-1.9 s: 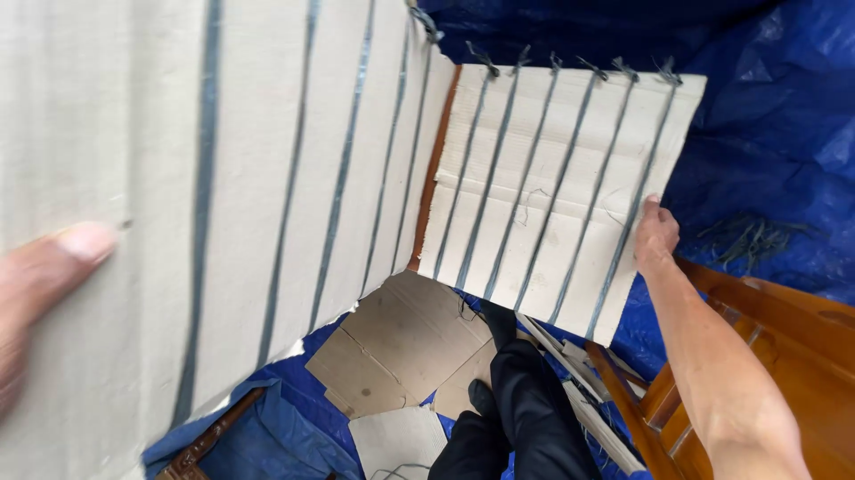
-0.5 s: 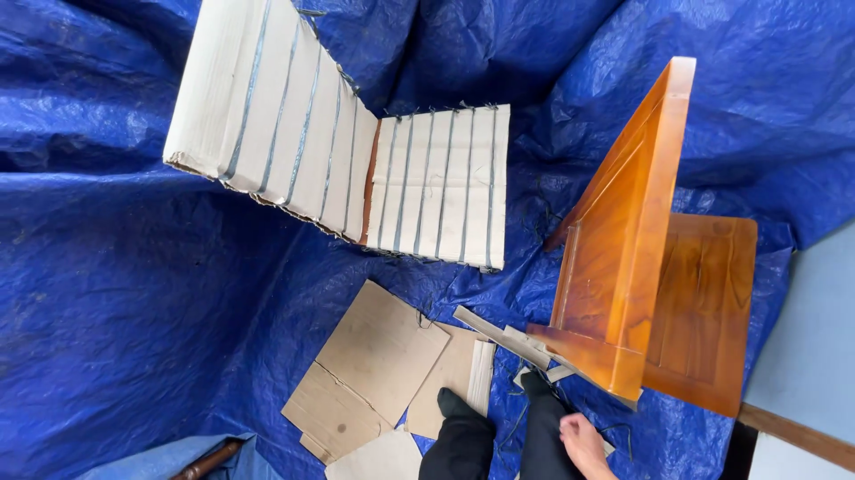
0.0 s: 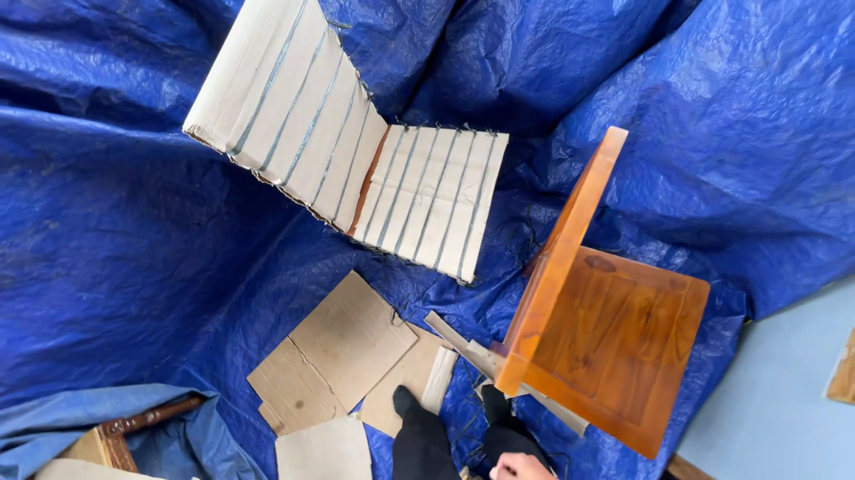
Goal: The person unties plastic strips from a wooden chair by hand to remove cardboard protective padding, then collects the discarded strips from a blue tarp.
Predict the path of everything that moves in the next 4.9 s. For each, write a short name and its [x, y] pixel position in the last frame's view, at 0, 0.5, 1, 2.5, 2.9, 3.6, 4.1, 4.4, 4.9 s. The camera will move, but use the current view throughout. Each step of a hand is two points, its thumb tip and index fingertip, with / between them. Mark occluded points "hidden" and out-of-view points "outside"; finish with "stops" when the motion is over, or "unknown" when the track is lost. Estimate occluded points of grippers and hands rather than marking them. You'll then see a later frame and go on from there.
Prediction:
bare carved wooden chair: [581, 313] [581, 313] [581, 313] [569, 306] [570, 305] [571, 310] [555, 318] [544, 323] [530, 333]

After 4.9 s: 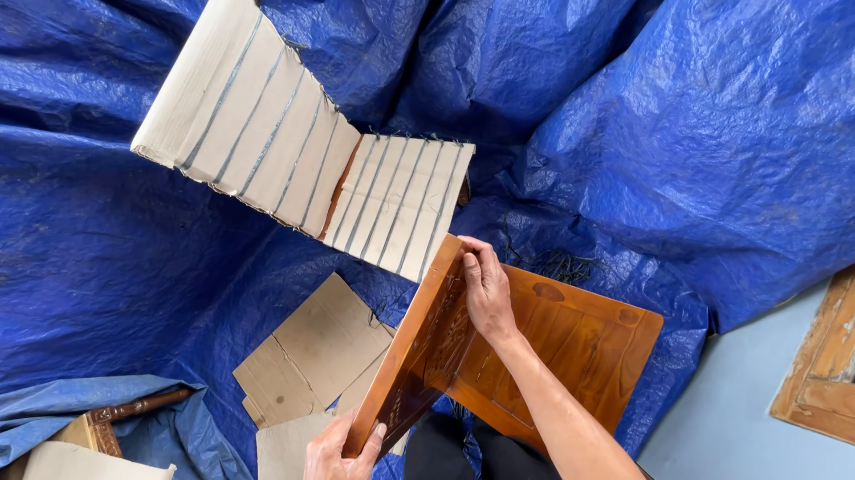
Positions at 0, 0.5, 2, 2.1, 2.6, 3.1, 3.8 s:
left hand: [378, 429]/[366, 396] [417, 359]/[396, 338] [412, 366]/[394, 347] stops
right hand: [468, 255]/[461, 239] [473, 253]/[468, 237] [458, 277]/[454, 259] [458, 277]/[454, 258] [457, 276]/[454, 257] [457, 280]/[453, 261] [461, 287]/[464, 264]

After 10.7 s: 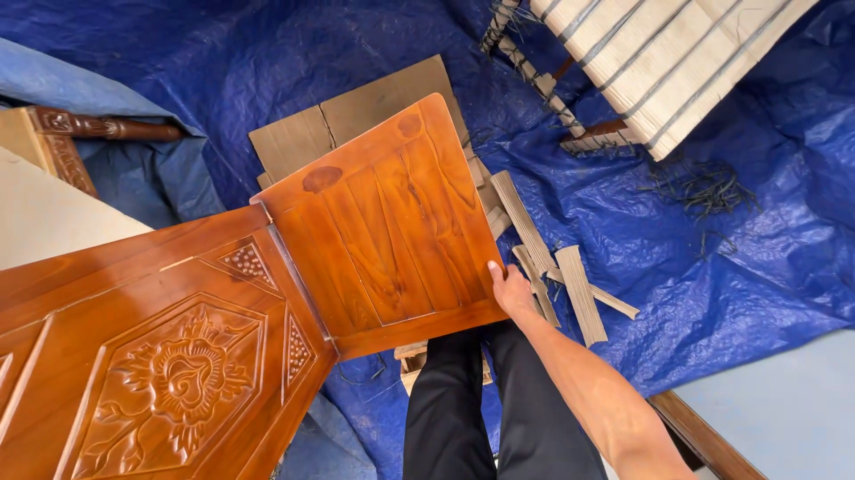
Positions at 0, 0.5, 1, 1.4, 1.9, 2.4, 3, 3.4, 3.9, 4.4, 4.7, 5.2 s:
bare carved wooden chair: [294, 287] [298, 284] [276, 257] [252, 219] [239, 180] [227, 162] [235, 161] [235, 163] [283, 169] stops
right hand: [493, 265]/[507, 270] [500, 275]/[510, 286] [490, 259]/[501, 265] [473, 218]/[488, 228] [451, 154]/[462, 173] [435, 125]/[449, 152] [442, 125]/[452, 150] [473, 226]/[471, 237] [536, 339]/[535, 347] [682, 311]/[675, 313] [725, 290]/[714, 295] [840, 84]/[831, 84]

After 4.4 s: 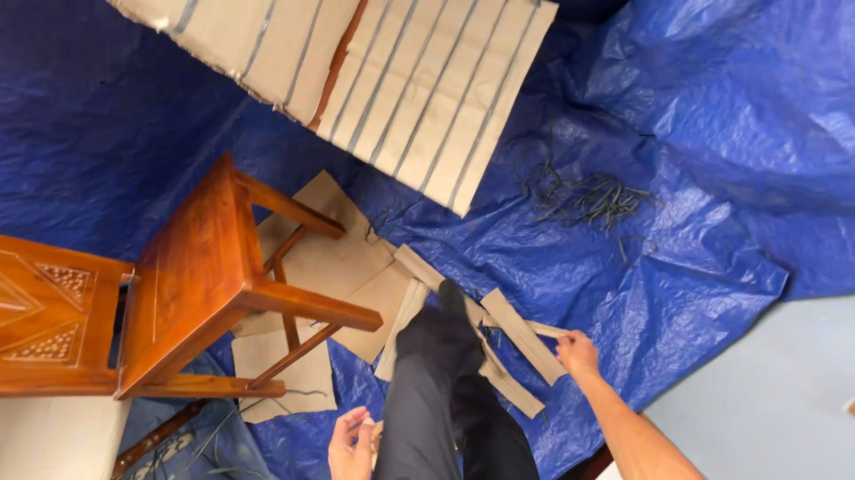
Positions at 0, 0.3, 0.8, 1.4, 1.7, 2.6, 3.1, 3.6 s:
left hand: [369, 422]/[362, 411] [410, 314]/[399, 304] [438, 62]/[420, 44] [413, 10]/outside [412, 14]/outside [440, 31]/[418, 6] [540, 283]/[515, 268] [558, 309]/[541, 300]
right hand: [557, 336]/[557, 338] [590, 305]/[585, 312] [597, 101]/[591, 103] outside/[470, 1] [462, 30]/[461, 32] [596, 162]/[594, 165] [652, 258]/[646, 261] [643, 267]/[642, 270]

